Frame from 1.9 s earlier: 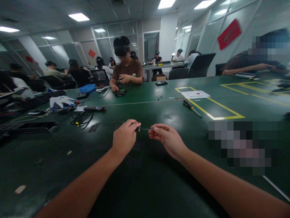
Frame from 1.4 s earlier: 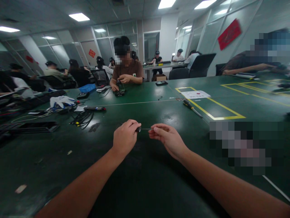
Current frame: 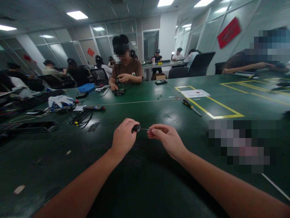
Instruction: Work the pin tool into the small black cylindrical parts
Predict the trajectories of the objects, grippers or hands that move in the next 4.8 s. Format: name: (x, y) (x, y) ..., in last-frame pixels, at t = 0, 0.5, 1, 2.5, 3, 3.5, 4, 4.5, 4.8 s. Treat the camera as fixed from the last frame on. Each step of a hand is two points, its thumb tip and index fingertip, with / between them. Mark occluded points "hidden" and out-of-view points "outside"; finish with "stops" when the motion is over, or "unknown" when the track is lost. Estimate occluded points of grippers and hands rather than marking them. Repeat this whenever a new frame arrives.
right hand: (151, 129)/(150, 128) (148, 134)/(146, 132) (150, 131)/(148, 130) stops

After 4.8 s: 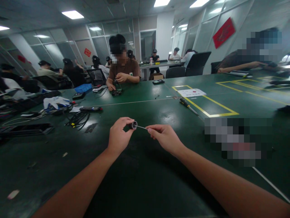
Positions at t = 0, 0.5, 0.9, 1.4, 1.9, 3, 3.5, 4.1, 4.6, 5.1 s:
small black cylinder with silver rim: (133, 125) (134, 125) (133, 125) (133, 124) (136, 127) (136, 127) (138, 129) stops
thin metal pin tool with amber handle: (150, 129) (150, 129) (149, 129) (152, 123) (153, 127) (153, 126) (154, 127) (154, 126) (152, 128) (152, 129)
left hand: (134, 126)/(135, 122) (135, 127)/(136, 122) (135, 128)/(135, 122) (137, 128)/(134, 120) (140, 131)/(137, 123) (137, 129)/(137, 124) (138, 130)/(140, 125) stops
right hand: (148, 130)/(144, 129) (149, 129)/(145, 130) (147, 130)/(146, 131) (151, 123)/(150, 121) (151, 125)/(150, 126) (152, 123)/(152, 124) (152, 124)/(152, 127) (153, 122)/(154, 125) (150, 127)/(151, 129) (151, 128)/(151, 130)

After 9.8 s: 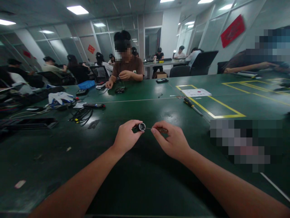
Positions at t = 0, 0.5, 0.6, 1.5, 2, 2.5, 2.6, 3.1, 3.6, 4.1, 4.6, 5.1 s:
small black cylinder with silver rim: (140, 127) (140, 127) (140, 127) (140, 127) (140, 127) (139, 126) (139, 126) (139, 125) stops
left hand: (142, 131)/(143, 123) (142, 130)/(143, 124) (141, 130)/(143, 124) (141, 129)/(144, 123) (141, 129)/(144, 123) (139, 128)/(143, 122) (140, 128)/(143, 122) (139, 128)/(141, 121) (138, 126)/(138, 120) stops
right hand: (153, 130)/(152, 130) (153, 130)/(152, 130) (153, 130)/(152, 130) (152, 130)/(151, 130) (153, 127)/(153, 128) (155, 123)/(155, 125) (156, 122)/(155, 125) (156, 122)/(156, 123) (152, 126)/(151, 125) (155, 123)/(155, 123) (155, 124)/(154, 124) (154, 125)/(153, 125)

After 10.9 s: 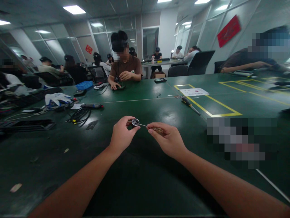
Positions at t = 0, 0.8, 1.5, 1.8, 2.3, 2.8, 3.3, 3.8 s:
thin metal pin tool with amber handle: (151, 128) (152, 128) (152, 128) (152, 128) (154, 124) (155, 122) (154, 123) (153, 123)
right hand: (149, 130)/(146, 127) (150, 130)/(147, 127) (151, 129)/(148, 128) (151, 129)/(148, 128) (152, 124)/(151, 123) (158, 117)/(157, 120) (156, 119)/(155, 121) (155, 120)/(154, 121)

